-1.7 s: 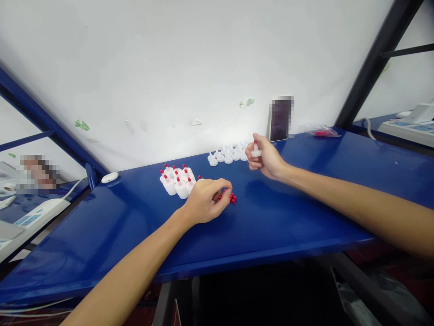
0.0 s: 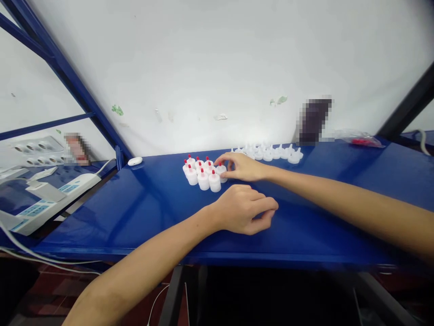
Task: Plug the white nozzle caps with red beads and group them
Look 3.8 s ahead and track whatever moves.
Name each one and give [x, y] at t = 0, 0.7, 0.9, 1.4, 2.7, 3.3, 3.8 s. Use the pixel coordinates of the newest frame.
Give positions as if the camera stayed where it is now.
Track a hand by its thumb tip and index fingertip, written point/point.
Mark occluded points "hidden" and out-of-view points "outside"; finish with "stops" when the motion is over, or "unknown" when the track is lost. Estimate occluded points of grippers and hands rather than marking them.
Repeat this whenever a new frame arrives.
white nozzle cap: [250, 154] [251, 153] [252, 157] [258, 170] [275, 165] [276, 167] [277, 172]
left hand: [270, 211]/[272, 212] [259, 199]/[259, 194] [262, 205]/[264, 196] [255, 201]/[256, 200] [248, 180]/[253, 177] [252, 189]/[253, 188] [255, 184]/[256, 183]
right hand: [222, 176]/[216, 167] [247, 156]/[247, 147] [250, 158]/[251, 155] [256, 174]/[260, 173] [264, 157]/[279, 176] [258, 173]/[257, 173] [259, 175]/[256, 179]

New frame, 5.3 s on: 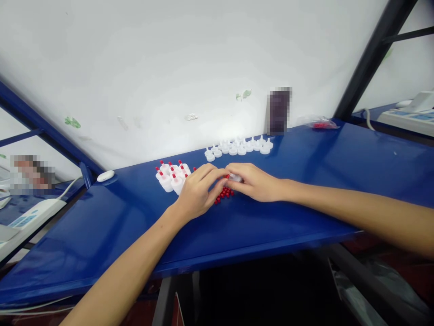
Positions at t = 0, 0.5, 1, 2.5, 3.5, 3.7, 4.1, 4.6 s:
white nozzle cap: [235, 177] [237, 178] [238, 182] [238, 169] [241, 161] [243, 158] [244, 156] [242, 154]
small red bead: [227, 177] [230, 178] [231, 181] hidden hidden hidden hidden [240, 156]
left hand: [224, 181]/[230, 175] [227, 183]/[233, 177] [226, 184]/[233, 179] [223, 182]/[231, 176] [223, 185]/[230, 186] [223, 185]/[229, 187] [224, 186]/[229, 188] [199, 167]/[206, 170]
right hand: [223, 182]/[234, 184] [226, 180]/[232, 189] [224, 189]/[231, 193] [228, 177]/[232, 176] [228, 168]/[233, 166] [230, 164]/[235, 164] [229, 163]/[239, 162] [235, 160]/[233, 154]

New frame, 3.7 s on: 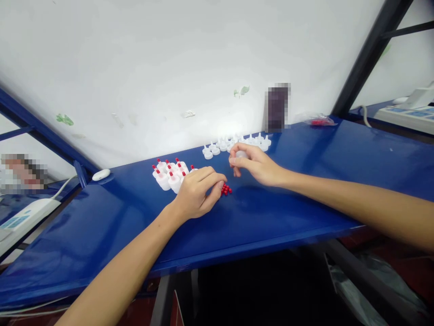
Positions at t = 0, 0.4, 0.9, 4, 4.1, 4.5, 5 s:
white nozzle cap: [241, 156] [242, 153] [240, 152] [211, 159] [212, 161] [231, 165] [232, 162]
left hand: [221, 183]/[227, 185] [221, 184]/[227, 185] [195, 165]/[203, 167] unknown
right hand: [228, 161]/[232, 162] [227, 160]/[237, 159] [232, 158]/[231, 152] [209, 159]/[208, 158] [210, 160]/[210, 162] [231, 162]/[229, 153] [231, 168]/[230, 163]

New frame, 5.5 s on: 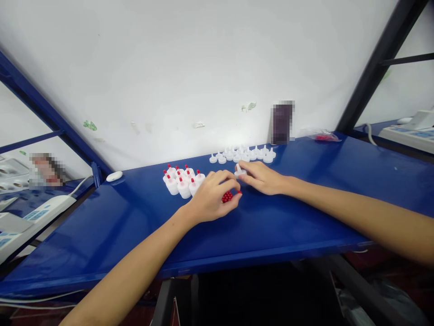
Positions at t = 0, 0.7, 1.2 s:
white nozzle cap: [240, 173] [243, 186] [236, 186]
small red bead: [240, 192] [233, 175] [234, 180]
left hand: [238, 194]/[238, 194] [233, 179]/[232, 178] [237, 183]/[237, 182]
right hand: [237, 177]/[245, 177] [238, 194]/[247, 192] [230, 198]/[236, 186]

